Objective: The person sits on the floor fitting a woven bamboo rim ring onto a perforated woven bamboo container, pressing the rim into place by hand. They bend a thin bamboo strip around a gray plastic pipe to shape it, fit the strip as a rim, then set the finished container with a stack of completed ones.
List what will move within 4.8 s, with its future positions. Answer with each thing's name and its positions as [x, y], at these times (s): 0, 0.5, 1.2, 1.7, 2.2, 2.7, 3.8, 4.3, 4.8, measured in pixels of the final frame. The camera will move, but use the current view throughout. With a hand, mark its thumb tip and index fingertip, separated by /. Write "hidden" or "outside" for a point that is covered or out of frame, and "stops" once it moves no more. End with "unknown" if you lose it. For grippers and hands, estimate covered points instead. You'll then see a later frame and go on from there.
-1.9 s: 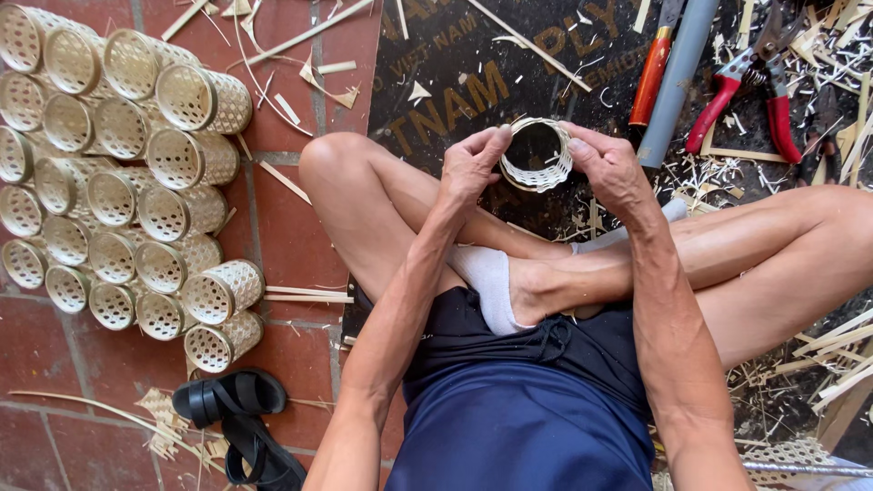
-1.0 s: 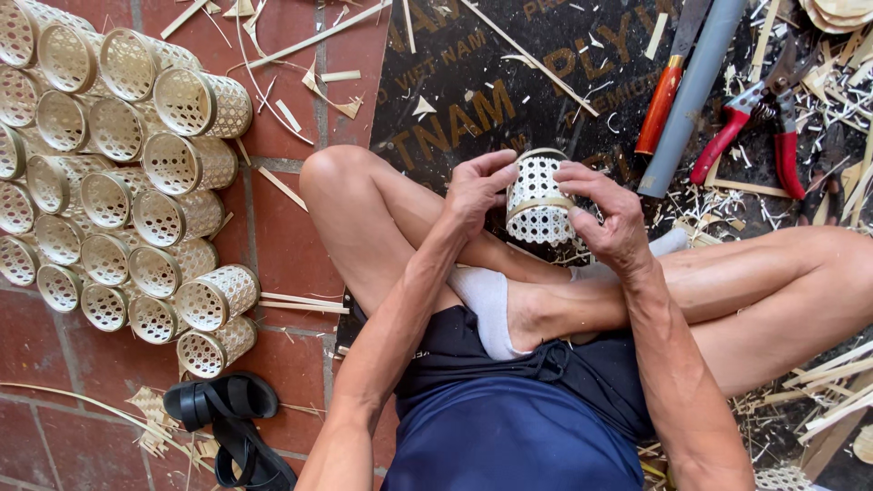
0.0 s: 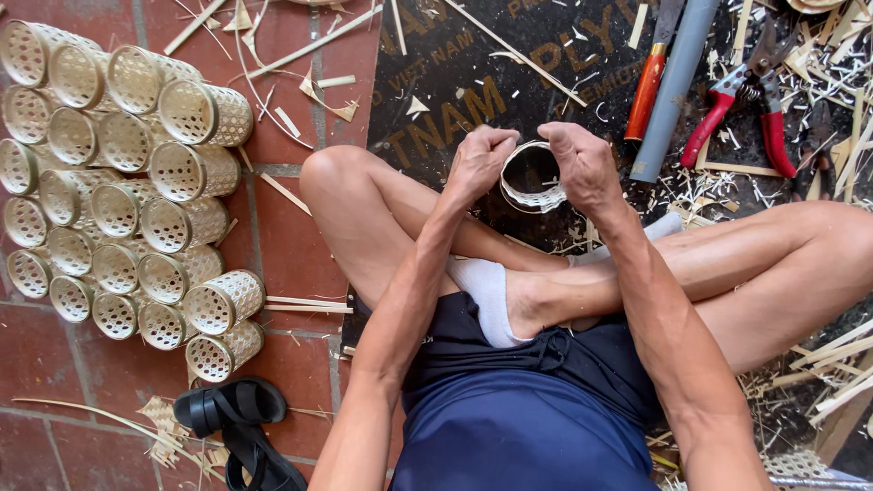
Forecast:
perforated woven bamboo cylinder with rim: [533, 176] [534, 170] [503, 159] [485, 157] [496, 152] [498, 145] [537, 169] [542, 168] [528, 152]
left hand: [511, 135]/[511, 127] [505, 171]/[509, 161] [534, 182]/[523, 185] [499, 182]/[481, 189] [524, 173]/[507, 179] [494, 144]/[501, 137] [510, 158]/[512, 151] [524, 192]/[520, 193] [531, 189]/[526, 179]
right hand: [557, 129]/[543, 126] [574, 167]/[564, 161] [541, 165]/[556, 158] [519, 162]/[515, 165] [530, 162]/[526, 160] [539, 157]/[543, 135] [566, 156]/[562, 150] [578, 160]/[575, 134] [574, 171]/[594, 133]

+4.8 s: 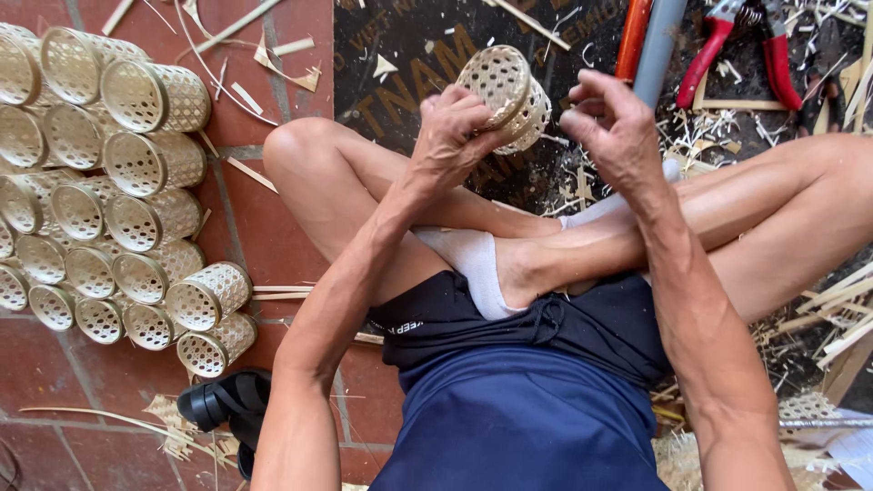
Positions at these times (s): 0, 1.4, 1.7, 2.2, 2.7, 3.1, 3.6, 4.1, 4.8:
left hand: [511, 140]/[504, 129] [493, 133]/[472, 140] [490, 141]/[470, 142] [501, 134]/[493, 141] [497, 126]/[488, 135] [495, 124]/[481, 131] [491, 127]/[480, 134] [488, 133]/[505, 126] [480, 113]/[468, 109]
right hand: [557, 115]/[576, 70] [542, 130]/[549, 121] [539, 131]/[563, 127] [540, 124]/[556, 128] [532, 123]/[549, 126] [539, 128]/[556, 127] [533, 132]/[539, 131] [542, 123]/[536, 98] [537, 104]/[543, 102]

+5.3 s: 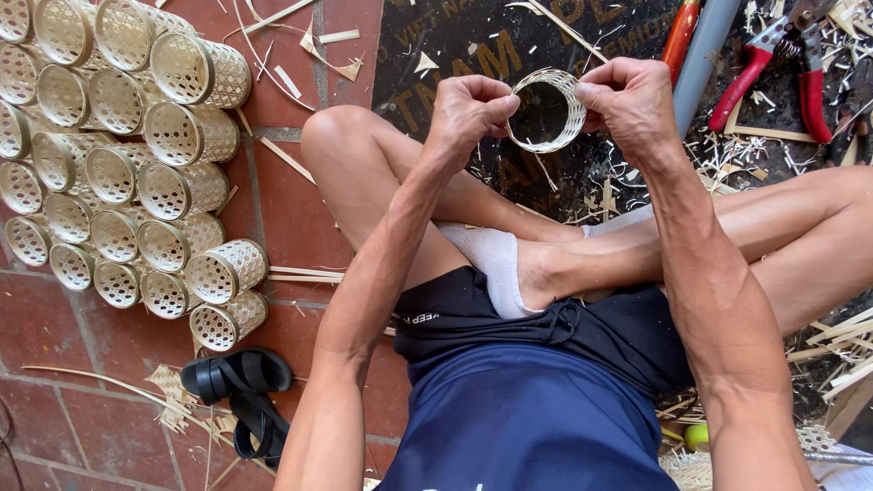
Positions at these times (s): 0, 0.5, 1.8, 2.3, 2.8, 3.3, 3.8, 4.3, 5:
perforated woven bamboo cylinder with rim: [546, 110] [570, 102] [577, 102] [585, 102] [586, 106] [586, 105] [590, 107] [582, 109] [583, 117]
left hand: [516, 97]/[512, 97] [524, 154]/[520, 134] [542, 113]/[537, 105] [546, 136]/[551, 130] [556, 149]/[560, 146] [556, 144]/[558, 145] [558, 143]/[557, 146] [556, 145]/[558, 149] [544, 114]/[538, 112]
right hand: [575, 85]/[576, 86] [604, 150]/[619, 136] [598, 115]/[604, 93] [577, 148]/[590, 137] [581, 146]/[593, 144] [570, 149]/[583, 149] [576, 157]/[584, 146] [597, 73]/[616, 87] [606, 125]/[613, 126]

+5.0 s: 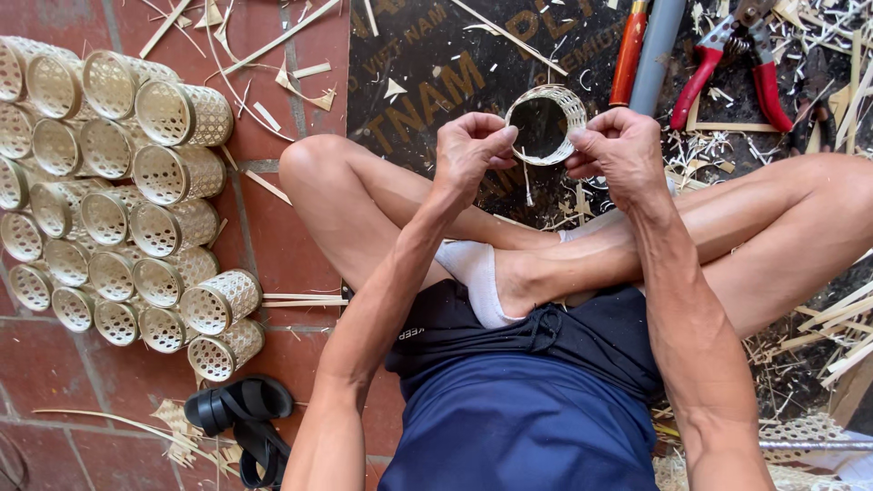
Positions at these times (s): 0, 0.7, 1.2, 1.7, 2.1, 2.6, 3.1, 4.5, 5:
gray plastic pipe: [656, 57] [656, 57] [656, 57] [656, 57] [656, 57] [656, 57] [656, 57] [656, 57] outside
left hand: [512, 125]/[508, 124] [430, 121]/[429, 114] [402, 141]/[408, 128] [404, 145]/[410, 131] [424, 142]/[426, 128] [423, 99]/[423, 94] [372, 76]/[370, 79] [313, 292]/[311, 290] outside
right hand: [573, 131]/[580, 132] [660, 125]/[650, 129] [839, 268]/[833, 262] outside/[863, 294] [863, 271]/[863, 272] unknown

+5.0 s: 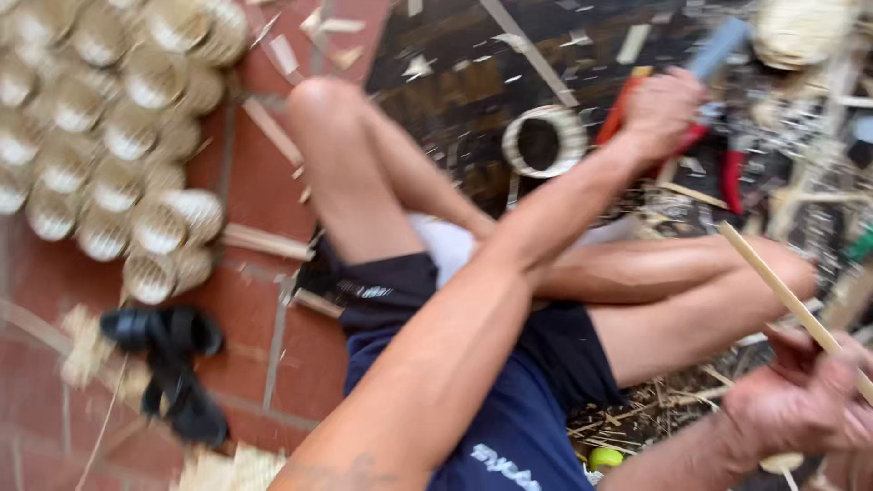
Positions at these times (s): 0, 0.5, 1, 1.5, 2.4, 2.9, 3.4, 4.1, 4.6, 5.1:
gray plastic pipe: [689, 85] [613, 135] [552, 174] [599, 355] [530, 250] [597, 312] [595, 273] [584, 344] [518, 280] [379, 7]
thin flat bamboo strip: [798, 311] [749, 291] [690, 267] [661, 303] [576, 318] [569, 306] [574, 276] [566, 346] [561, 288] [553, 251]
left hand: [708, 83]/[688, 66] [613, 149]/[633, 134] [524, 174]/[549, 197] [538, 320]/[570, 365] [517, 261]/[524, 247] [554, 326]/[595, 291] [552, 293]/[567, 245] [553, 334]/[556, 368] [468, 267]/[480, 256] [387, 34]/[368, 8]
right hand: [841, 340]/[816, 344] [746, 214]/[738, 223] [695, 258]/[674, 258] [694, 281]/[650, 278] [688, 435]/[665, 408] [597, 220]/[594, 188] [603, 296]/[609, 290] [580, 348]/[606, 298] [589, 267]/[581, 258] [608, 234]/[605, 225]

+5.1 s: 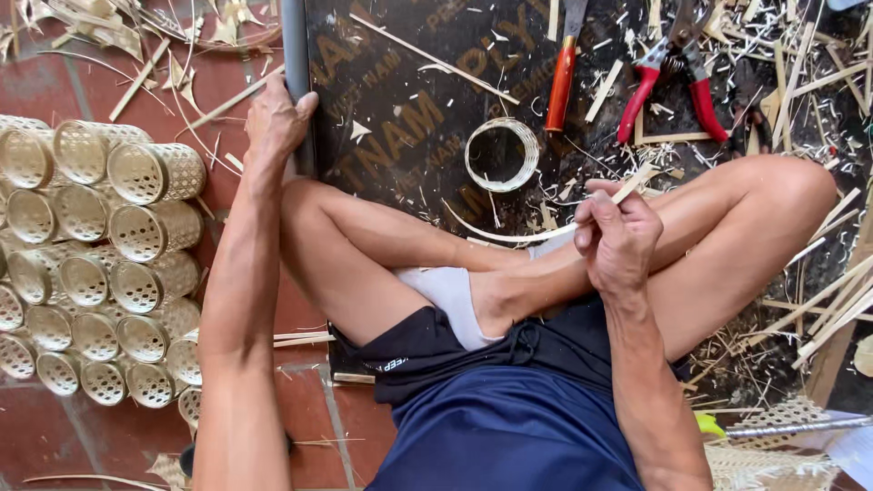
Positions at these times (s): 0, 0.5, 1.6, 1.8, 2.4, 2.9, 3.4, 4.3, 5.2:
gray plastic pipe: [296, 75] [305, 107] stops
thin flat bamboo strip: [552, 235] [554, 211] [530, 281] [563, 301] [588, 299] [527, 272] [539, 278] [528, 248] [534, 254]
dark metal scissors: hidden hidden hidden hidden [677, 376] [632, 382] [609, 384] [761, 342] hidden
left hand: [314, 95]/[288, 79] [424, 185]/[452, 164] [502, 295]/[506, 284] [544, 309]/[551, 305] [584, 307]/[588, 304] [578, 342]/[575, 336] [565, 368]/[564, 360] [453, 317]/[457, 317] [452, 294]/[459, 280]
right hand: [601, 196]/[595, 188] [583, 182]/[578, 172] [671, 346]/[712, 329] [618, 397]/[660, 382] [656, 382]/[680, 375] [626, 397]/[653, 350] [625, 418]/[633, 347] [737, 355]/[783, 342] [656, 279]/[636, 266]

